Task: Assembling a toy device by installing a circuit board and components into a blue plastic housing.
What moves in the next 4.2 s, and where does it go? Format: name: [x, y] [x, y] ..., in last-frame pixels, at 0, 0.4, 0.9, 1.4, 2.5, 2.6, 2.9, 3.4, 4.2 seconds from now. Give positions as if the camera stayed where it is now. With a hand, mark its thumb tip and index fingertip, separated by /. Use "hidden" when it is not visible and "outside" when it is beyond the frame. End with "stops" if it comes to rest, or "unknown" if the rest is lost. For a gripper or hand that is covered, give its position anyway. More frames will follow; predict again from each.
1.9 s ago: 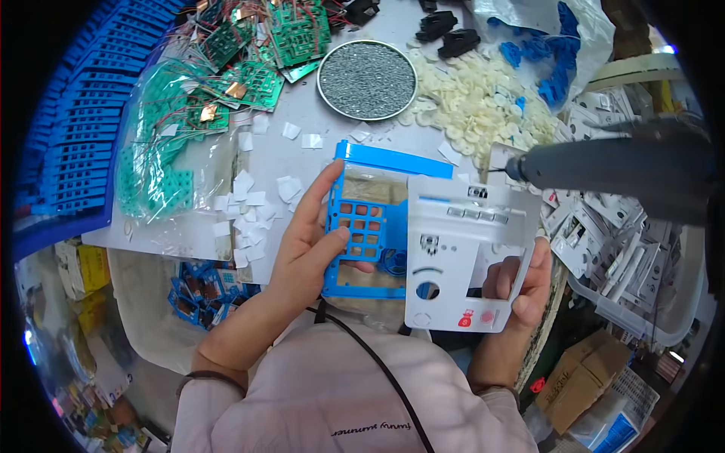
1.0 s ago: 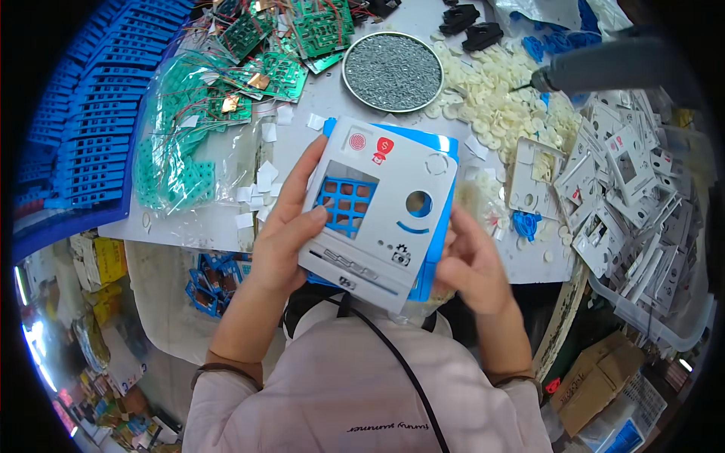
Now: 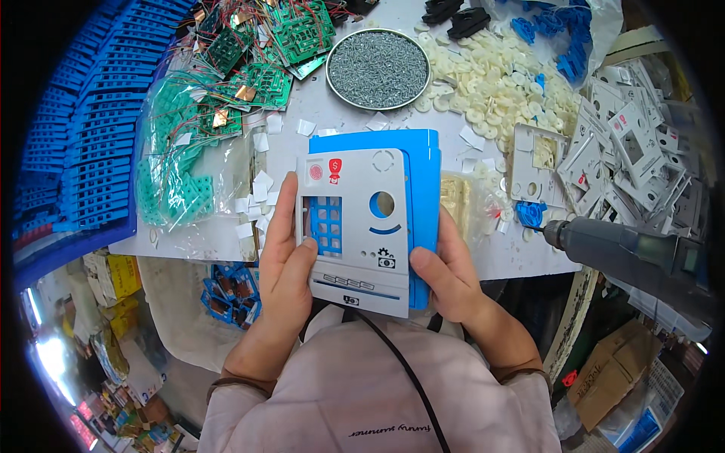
blue plastic housing: [374, 219] [367, 219] [360, 211] [366, 216] [353, 195] [343, 206] [384, 225] [408, 217] [427, 230]
white printed faceplate: [356, 230] [357, 232] [351, 223] [351, 229] [347, 208] [336, 218] [378, 246] [401, 231] [425, 183]
left hand: [316, 245]/[296, 175] [316, 246]/[286, 178] [303, 231]/[278, 177] [313, 232]/[282, 177] [292, 221]/[269, 169] [277, 213]/[272, 172] [309, 222]/[327, 216] [321, 239]/[324, 256] [359, 253]/[344, 190]
right hand: [415, 253]/[399, 201] [403, 265]/[394, 197] [398, 304]/[394, 204] [401, 318]/[397, 216] [406, 296]/[401, 214] [412, 293]/[404, 216] [425, 273]/[423, 215] [446, 262]/[451, 208] [497, 261]/[498, 206]

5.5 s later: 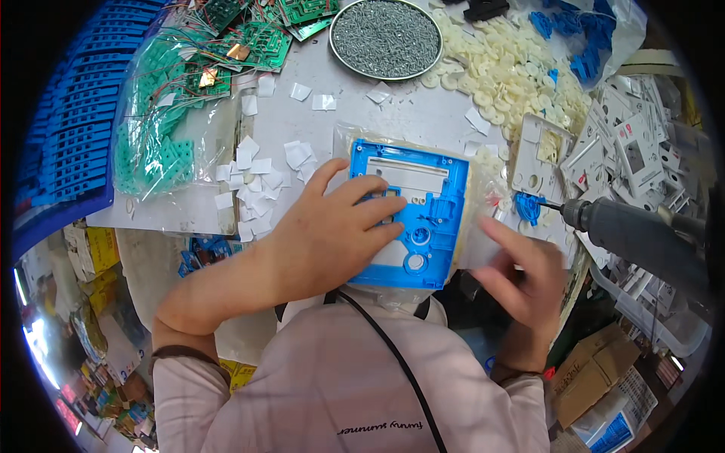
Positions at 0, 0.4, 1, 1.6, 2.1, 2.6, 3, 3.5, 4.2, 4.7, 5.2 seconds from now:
gray electric screwdriver: [646, 238] [646, 238] [663, 121] [671, 199] [671, 199] [671, 199] [671, 199] [671, 199] [671, 199] [671, 199] [622, 166]
small cream plastic disc: hidden hidden hidden [468, 127] [452, 148] [424, 237] stops
left hand: [365, 246]/[399, 229] [401, 111]/[398, 104] [479, 92]/[472, 84] [444, 148]/[439, 139] [433, 159]/[438, 144] [392, 257]/[413, 241] [393, 259]/[418, 243] [393, 258]/[414, 244] [398, 261]/[412, 243] [405, 232]/[410, 217] [392, 43]/[383, 40]
right hand: [478, 272]/[488, 225] [663, 206]/[672, 158] [628, 116]/[655, 93] [464, 133]/[468, 117] [456, 150]/[452, 148] [432, 247]/[443, 247] [458, 248]/[477, 251] [534, 245]/[545, 244] [597, 223]/[598, 214] [618, 216]/[627, 199] [664, 188]/[636, 80]

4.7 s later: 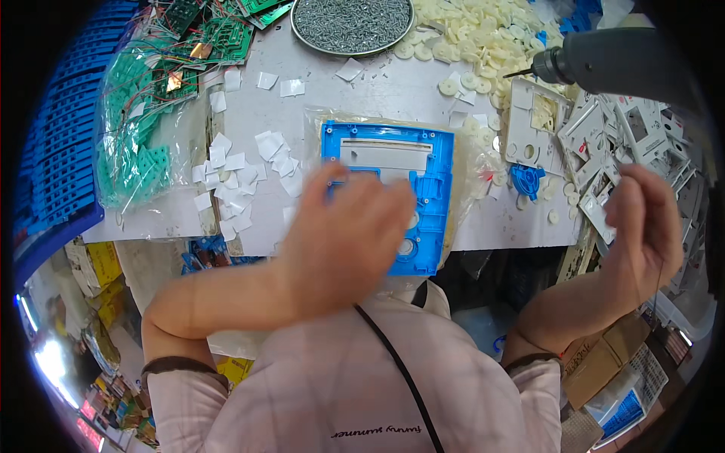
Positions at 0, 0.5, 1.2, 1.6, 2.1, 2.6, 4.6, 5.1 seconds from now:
gray electric screwdriver: [629, 62] [627, 129] [576, 330] [559, 334] [562, 317] [537, 303] [662, 128] [662, 128]
left hand: [387, 217]/[391, 199] [358, 19]/[349, 17] [405, 244]/[415, 235] [413, 256]/[417, 231] [390, 261]/[402, 232] [385, 252]/[398, 234] [146, 138]/[137, 129] [259, 257]/[255, 248]
right hand: [625, 187]/[634, 167] [678, 154]/[631, 27] [551, 411]/[586, 335] [524, 420]/[558, 336] [520, 360]/[548, 293] [479, 332]/[498, 262] [671, 236]/[709, 217] [346, 237]/[323, 193]

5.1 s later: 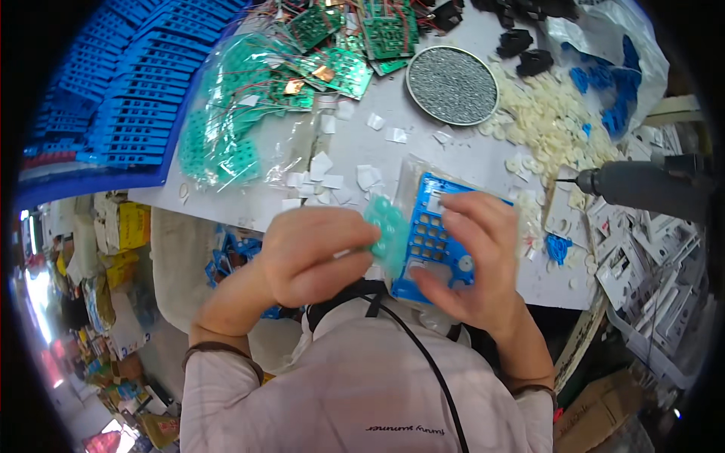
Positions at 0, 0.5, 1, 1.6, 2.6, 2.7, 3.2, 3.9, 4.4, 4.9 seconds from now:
green rubber keypad: [386, 232] [422, 283] [417, 282] [428, 239] stops
wired green and brown circuit board: hidden hidden hidden hidden hidden hidden hidden [468, 63] [433, 216] [421, 170]
left hand: [356, 263]/[364, 253] [397, 291]/[394, 285] [394, 285]/[394, 278] [393, 265]/[404, 257] [339, 158]/[343, 144] [317, 110]/[316, 100] outside [383, 59]/[422, 33] [395, 217]/[379, 219] [413, 216]/[403, 214]
right hand: [426, 264]/[440, 224] [443, 298]/[440, 284] [438, 296]/[434, 284] [440, 230]/[441, 215] [415, 312]/[425, 235] [414, 309]/[424, 234] [428, 304]/[437, 246] [493, 235]/[446, 159] [434, 221]/[417, 169] [435, 254]/[434, 178]

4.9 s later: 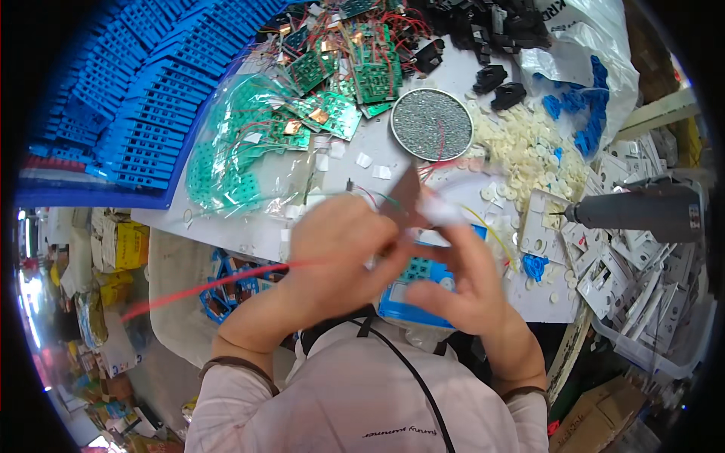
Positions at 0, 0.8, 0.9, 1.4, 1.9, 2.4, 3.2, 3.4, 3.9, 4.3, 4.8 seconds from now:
wired green and brown circuit board: [401, 202] [356, 207] [357, 207] [373, 229] [389, 286] [431, 336] [423, 265] [426, 263] [423, 263] [421, 262] [422, 257]
left hand: [395, 240]/[386, 238] [338, 213]/[352, 187] [334, 215]/[348, 188] [348, 229]/[362, 198] [373, 287]/[376, 279] [407, 351]/[419, 330] [372, 314]/[380, 284] [383, 299]/[389, 282] [381, 298]/[394, 285] [390, 311]/[401, 281] [393, 304]/[407, 278]
right hand: [413, 271]/[413, 208] [454, 235]/[432, 234] [463, 244]/[445, 239] [422, 252]/[400, 223] [479, 316]/[464, 320] [436, 352]/[436, 318] [432, 261]/[437, 239] [435, 259]/[441, 239] [430, 260]/[437, 238] [462, 262]/[480, 230] [411, 332]/[421, 273]

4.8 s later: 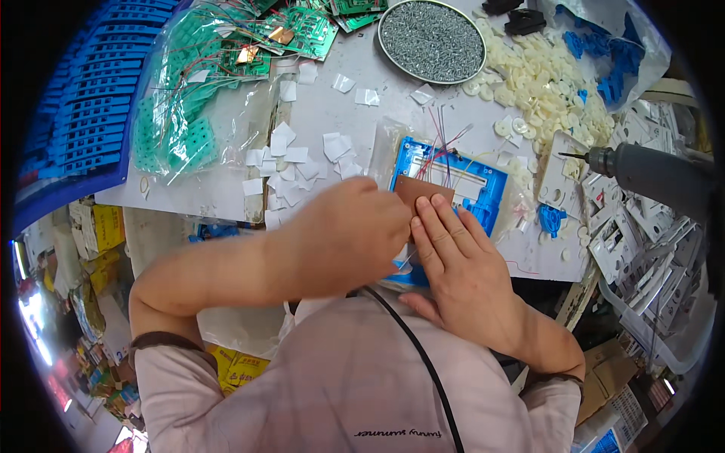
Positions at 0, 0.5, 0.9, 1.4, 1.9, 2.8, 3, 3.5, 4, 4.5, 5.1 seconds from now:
gray electric screwdriver: [659, 177] [659, 177] [656, 159] [611, 304] [597, 300] [574, 276] [597, 287] [596, 306] [590, 295] [566, 325] [584, 334]
left hand: [387, 265]/[403, 232] [427, 31]/[414, 31] [432, 25]/[416, 26] [438, 243]/[437, 233] [426, 228]/[423, 218] [401, 254]/[394, 251] [408, 246]/[409, 239] [424, 235]/[425, 227] [425, 43]/[415, 46] [438, 92]/[424, 88] [399, 251]/[404, 241]
right hand: [410, 297]/[420, 225] [493, 296]/[510, 234] [658, 172]/[645, 91] [579, 358]/[604, 298] [544, 335]/[568, 276] [451, 259]/[484, 226] [529, 327]/[544, 254] [540, 365]/[560, 292] [521, 332]/[539, 265] [441, 332]/[461, 294] [478, 394]/[497, 329]

